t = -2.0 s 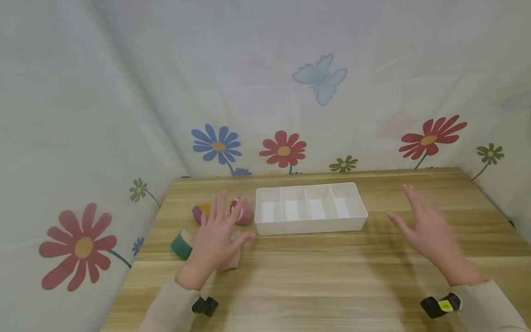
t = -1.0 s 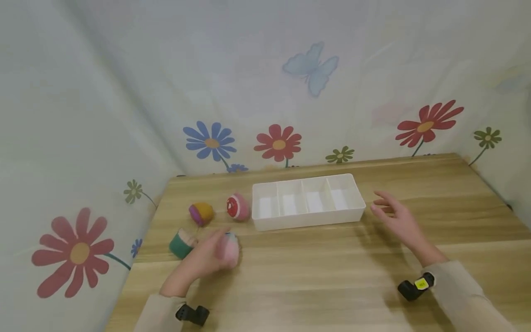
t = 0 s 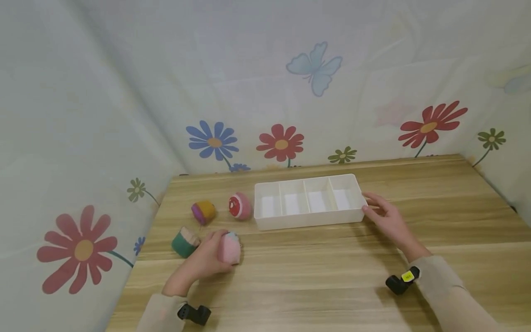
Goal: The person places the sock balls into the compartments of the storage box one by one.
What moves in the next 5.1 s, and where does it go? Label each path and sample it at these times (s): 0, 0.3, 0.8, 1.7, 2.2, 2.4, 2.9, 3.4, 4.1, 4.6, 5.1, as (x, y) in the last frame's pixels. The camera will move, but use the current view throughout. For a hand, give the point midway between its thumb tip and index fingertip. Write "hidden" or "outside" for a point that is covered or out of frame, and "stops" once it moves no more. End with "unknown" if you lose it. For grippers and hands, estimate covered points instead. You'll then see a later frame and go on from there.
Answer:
light pink and blue sock ball: (230, 248) (230, 246) (229, 233) (239, 212) (246, 204) (251, 203) (262, 201) (266, 199) (269, 198) (269, 204) (268, 205)
left hand: (227, 246) (226, 243) (227, 231) (238, 211) (248, 203) (251, 201) (260, 199) (265, 198) (270, 196) (267, 197) (259, 196)

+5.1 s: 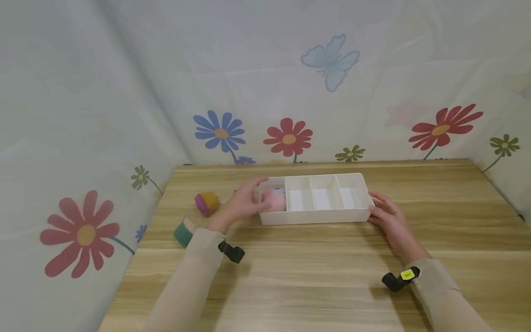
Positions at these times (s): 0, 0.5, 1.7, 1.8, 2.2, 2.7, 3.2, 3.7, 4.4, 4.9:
left hand: (265, 190) (260, 193) (235, 203) (233, 204) (221, 206) (204, 211) (190, 218) (185, 224) stops

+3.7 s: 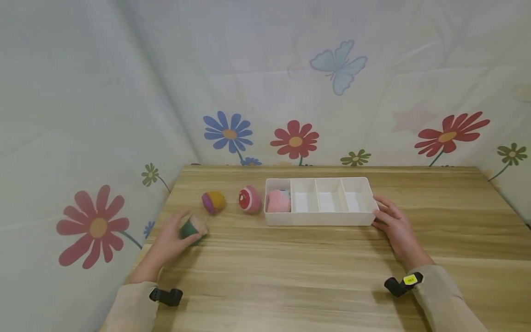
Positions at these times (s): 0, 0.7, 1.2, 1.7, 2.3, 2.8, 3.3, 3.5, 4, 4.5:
green and beige sock ball: (193, 229) (194, 227) (195, 225) (199, 221) (210, 216) (221, 211) (232, 208) (237, 206) (249, 202) (261, 199)
left hand: (192, 222) (194, 224) (194, 223) (200, 219) (210, 213) (222, 209) (231, 206) (236, 204) (248, 200) (260, 198)

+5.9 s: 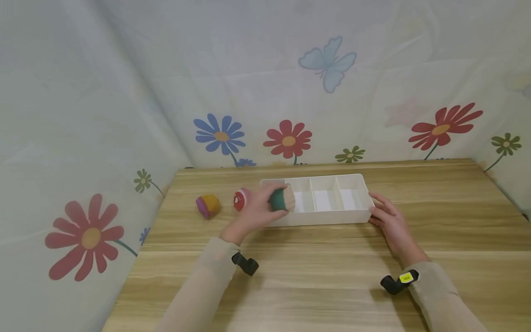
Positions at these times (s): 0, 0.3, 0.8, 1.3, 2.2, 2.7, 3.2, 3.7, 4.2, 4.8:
green and beige sock ball: (281, 199) (287, 199) (292, 197) (297, 196) (297, 204) stops
left hand: (282, 198) (287, 197) (292, 195) (297, 195) (295, 197) (284, 197) (269, 196) (249, 197) (234, 198) (215, 197)

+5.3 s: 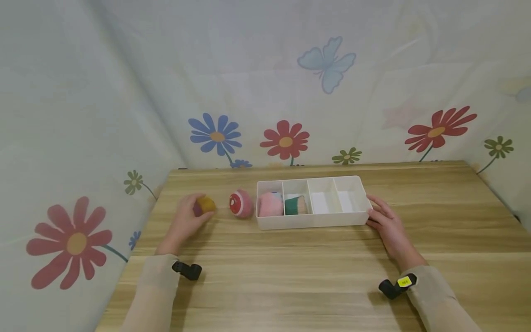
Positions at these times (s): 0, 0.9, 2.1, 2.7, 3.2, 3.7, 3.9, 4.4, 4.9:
mustard and purple sock ball: (204, 207) (205, 208) (217, 203) (234, 201) (244, 199) (256, 197) (261, 196) (274, 195) (285, 194)
left hand: (205, 203) (205, 207) (217, 203) (233, 199) (242, 198) (254, 196) (259, 196) (272, 195) (282, 194)

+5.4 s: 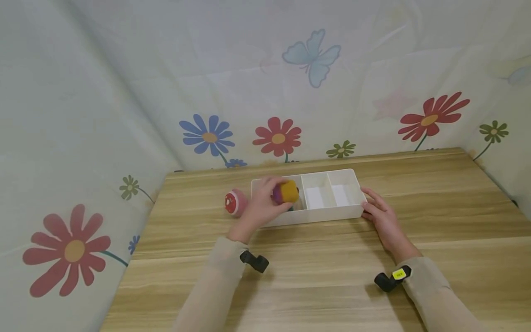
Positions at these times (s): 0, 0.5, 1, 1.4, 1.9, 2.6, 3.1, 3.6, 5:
mustard and purple sock ball: (285, 193) (300, 192) (309, 192) (318, 192) (320, 191) (320, 199) stops
left hand: (285, 192) (299, 191) (307, 190) (316, 192) (319, 190) (314, 191) (306, 189) (290, 185) (250, 188)

